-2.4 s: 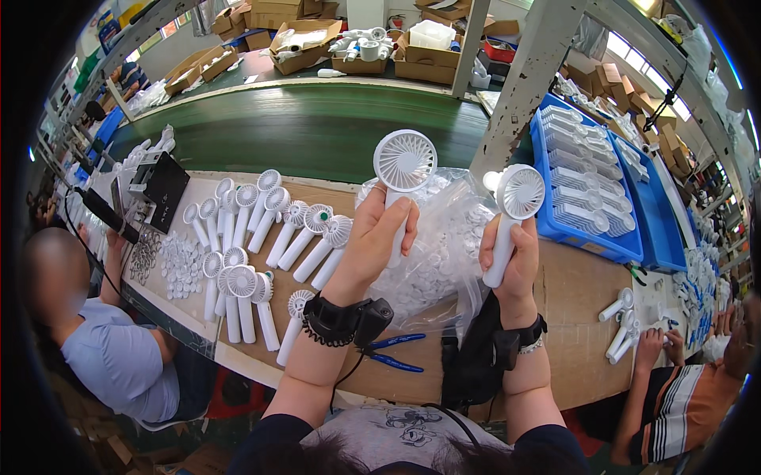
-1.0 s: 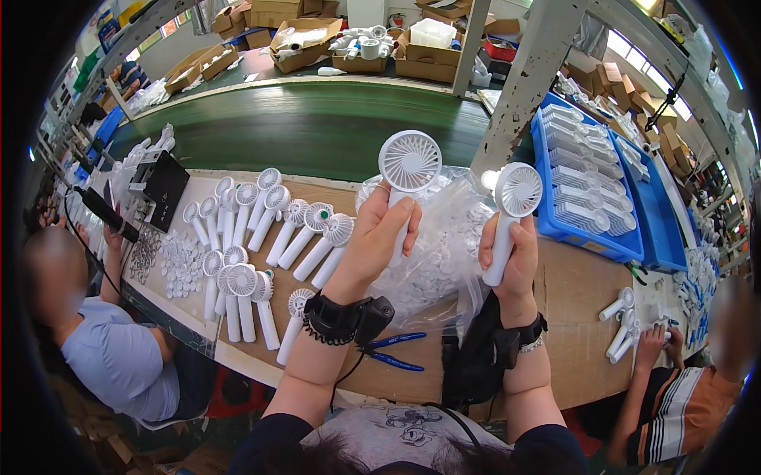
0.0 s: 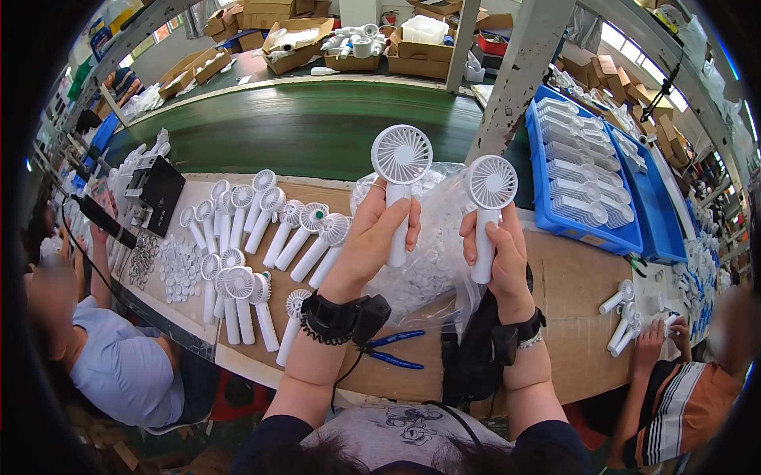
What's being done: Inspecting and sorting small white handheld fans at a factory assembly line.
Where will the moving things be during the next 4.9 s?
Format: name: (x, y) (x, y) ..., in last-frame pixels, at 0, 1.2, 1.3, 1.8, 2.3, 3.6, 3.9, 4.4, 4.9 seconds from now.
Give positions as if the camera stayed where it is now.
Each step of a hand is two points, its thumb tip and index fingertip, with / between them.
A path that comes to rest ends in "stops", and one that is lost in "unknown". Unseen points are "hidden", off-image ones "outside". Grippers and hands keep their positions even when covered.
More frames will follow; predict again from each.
white handheld fan: (489, 214) (489, 215) (490, 215) (493, 214) (624, 312) (634, 365) (626, 363) (617, 336) (612, 315)

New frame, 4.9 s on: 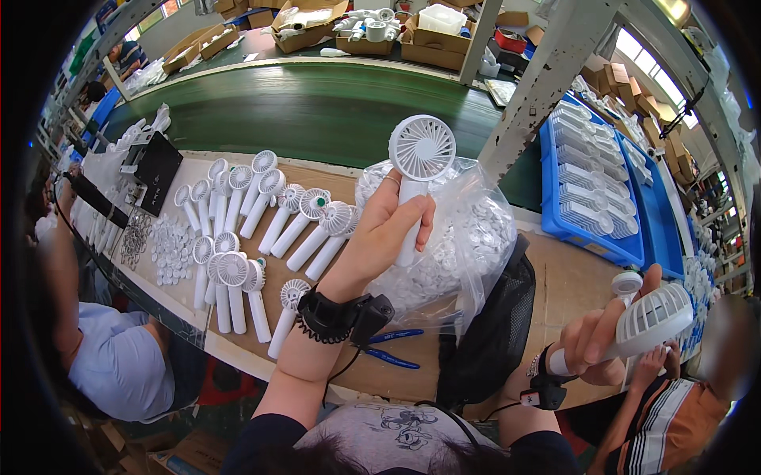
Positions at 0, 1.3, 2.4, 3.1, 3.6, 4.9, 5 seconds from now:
white handheld fan: (415, 183) (401, 189) (403, 187) (333, 169) (339, 164) (351, 175) (358, 177)
white handheld fan: (622, 335) (588, 258) (521, 212) (495, 154) hidden hidden hidden
left hand: (423, 199)/(428, 169) (414, 208)/(420, 179) (410, 206)/(422, 179) (334, 191)/(343, 166) (335, 187)/(336, 149) (361, 185)/(365, 176) (367, 189)/(373, 180)
right hand: (598, 371)/(651, 257) (591, 287)/(588, 219) (522, 223)/(517, 187) (487, 174)/(478, 115) unknown

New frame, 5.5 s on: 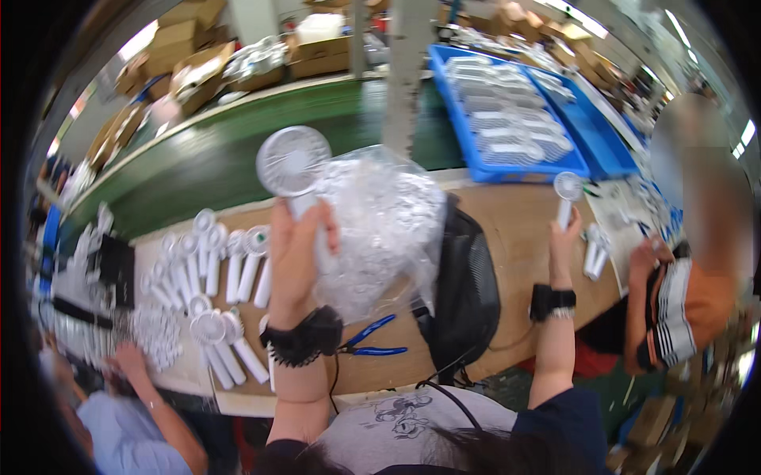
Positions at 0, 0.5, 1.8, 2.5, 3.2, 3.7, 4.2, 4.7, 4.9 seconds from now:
white handheld fan: (303, 199) (300, 191) (238, 285) (248, 291) stops
white handheld fan: (566, 202) (392, 176) (469, 157) (597, 218) (612, 225) stops
white handheld fan: (592, 249) (592, 249) (592, 249) (592, 249) (592, 249) (596, 244) (551, 210) (337, 222) (320, 214)
white handheld fan: (601, 256) (601, 256) (601, 256) (601, 256) (601, 256) (607, 250) (561, 208) (380, 196) (397, 193)
left hand: (316, 208)/(315, 196) (297, 198)/(312, 173) (247, 298)/(226, 275) (268, 327)/(244, 299) (266, 332)/(249, 307) (276, 329)/(260, 302) (315, 329)/(306, 289) (358, 227)/(361, 201) (322, 219)/(339, 198)
right hand: (555, 221)/(573, 208) (409, 181)/(376, 168) (464, 163)/(448, 154) (589, 229)/(595, 221) (612, 239)/(620, 241) (579, 253)/(596, 255) (530, 234)/(544, 221) (381, 245)/(384, 220) (405, 227)/(401, 196)

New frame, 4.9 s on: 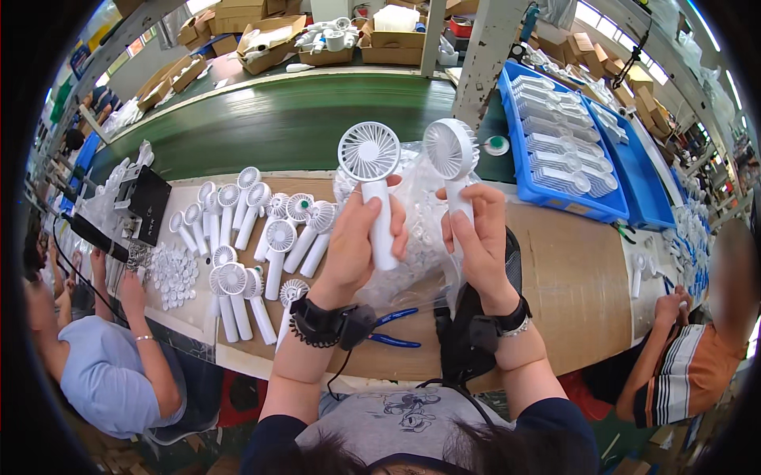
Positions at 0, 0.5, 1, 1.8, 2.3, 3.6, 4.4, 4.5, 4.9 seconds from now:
white handheld fan: (376, 189) (382, 193) (388, 197) (383, 194) (387, 197) (394, 203) (398, 179) stops
white handheld fan: (457, 184) (466, 190) (465, 195) (472, 188) (465, 193) (464, 198) (456, 204) stops
left hand: (375, 195)/(394, 180) (379, 209)/(390, 183) (386, 206)/(404, 189) (384, 208)/(392, 184) (388, 206)/(395, 173) (399, 209)/(399, 172) (404, 190)/(407, 163) stops
right hand: (452, 222)/(454, 192) (482, 202)/(448, 186) (478, 207)/(446, 184) (477, 203)/(447, 182) (478, 200)/(450, 184) (479, 209)/(456, 190) (487, 194)/(465, 176) stops

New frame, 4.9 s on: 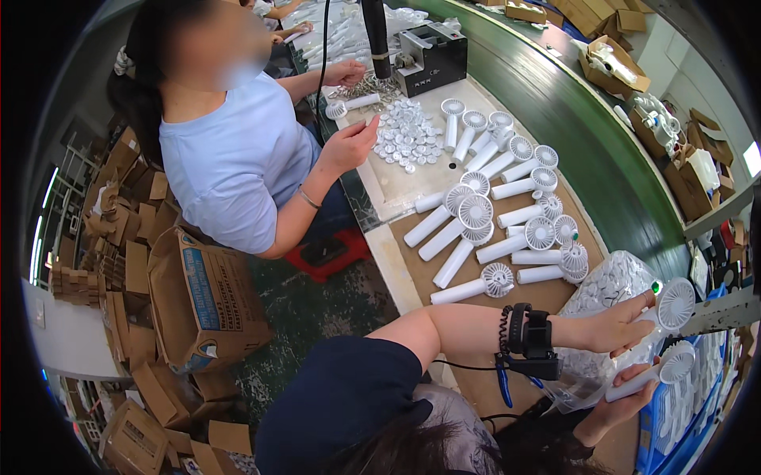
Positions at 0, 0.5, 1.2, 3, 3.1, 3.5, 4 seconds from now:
white handheld fan: (655, 318) (655, 317) (602, 206) (644, 262) (644, 262) (644, 267) (645, 269)
left hand: (649, 326)/(660, 314) (649, 327)/(656, 317) (599, 198)/(611, 209) (647, 259)/(650, 267) (647, 262)/(650, 269) (647, 265)/(650, 267) (649, 271)/(653, 265)

